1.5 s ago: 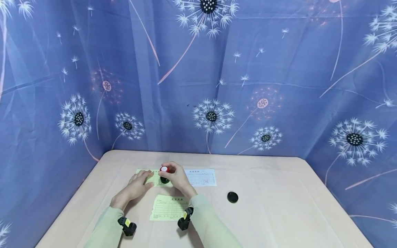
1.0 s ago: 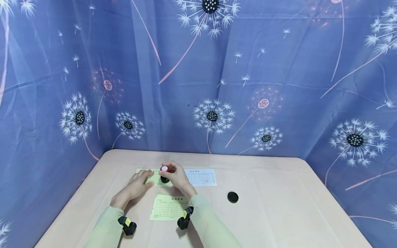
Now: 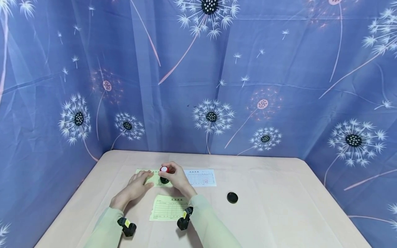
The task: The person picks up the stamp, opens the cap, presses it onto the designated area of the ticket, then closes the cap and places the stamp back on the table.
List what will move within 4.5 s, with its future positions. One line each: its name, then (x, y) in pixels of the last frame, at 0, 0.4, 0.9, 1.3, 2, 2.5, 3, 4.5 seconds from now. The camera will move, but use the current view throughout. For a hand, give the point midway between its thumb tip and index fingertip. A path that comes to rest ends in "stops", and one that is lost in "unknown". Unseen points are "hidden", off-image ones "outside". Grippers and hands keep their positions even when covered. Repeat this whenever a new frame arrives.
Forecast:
red and black stamp: (165, 174) (165, 174) (165, 174) (165, 174) (168, 169) (174, 170) (178, 170) (196, 176)
right hand: (162, 169) (162, 169) (162, 169) (162, 169) (168, 163) (175, 164) (180, 164) (199, 169)

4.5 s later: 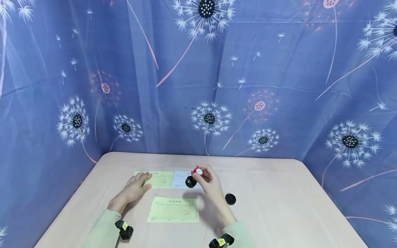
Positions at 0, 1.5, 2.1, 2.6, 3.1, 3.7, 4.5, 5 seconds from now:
red and black stamp: (194, 177) (217, 172) (224, 170) (228, 169) (228, 168) (229, 168) (237, 167) (246, 167)
left hand: (152, 180) (154, 179) (154, 180) (154, 180) (154, 180) (166, 178) (183, 181) (200, 183)
right hand: (196, 171) (221, 166) (230, 163) (234, 162) (235, 161) (235, 160) (243, 160) (250, 162)

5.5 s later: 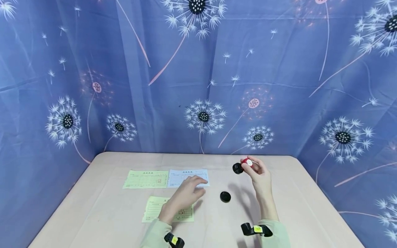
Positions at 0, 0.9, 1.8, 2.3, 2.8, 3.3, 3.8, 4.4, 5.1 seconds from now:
round black stamp cap: (225, 197) (225, 197) (225, 197) (225, 196) (226, 197) (228, 193) (222, 188) (218, 187) (213, 184)
left hand: (208, 186) (222, 191) (228, 195) (229, 198) (230, 198) (232, 195) (225, 189) (221, 187) (217, 183)

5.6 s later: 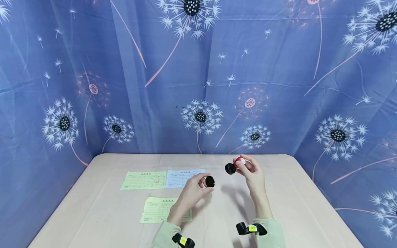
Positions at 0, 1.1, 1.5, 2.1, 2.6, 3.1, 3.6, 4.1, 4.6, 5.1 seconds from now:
red and black stamp: (235, 165) (229, 166) (224, 166) (216, 167) stops
round black stamp cap: (210, 181) (209, 179) (208, 177) (206, 174) stops
left hand: (214, 182) (214, 179) (212, 177) (211, 174) (211, 173) stops
right hand: (240, 159) (234, 160) (229, 160) (222, 161) stops

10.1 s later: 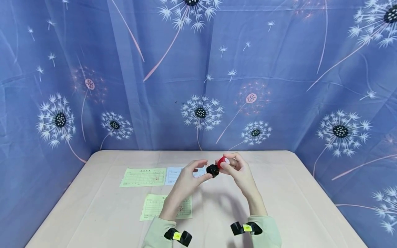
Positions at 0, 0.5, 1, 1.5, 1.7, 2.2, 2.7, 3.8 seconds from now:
red and black stamp: (218, 167) (221, 169) (221, 172) (221, 177) stops
round black stamp cap: (211, 172) (216, 175) (217, 179) (218, 184) (219, 185) stops
left hand: (212, 167) (209, 167) (203, 167) (202, 167) (202, 167) (201, 167) (200, 167) (201, 170)
right hand: (225, 161) (225, 163) (223, 167) (221, 172) (221, 173) (220, 175) stops

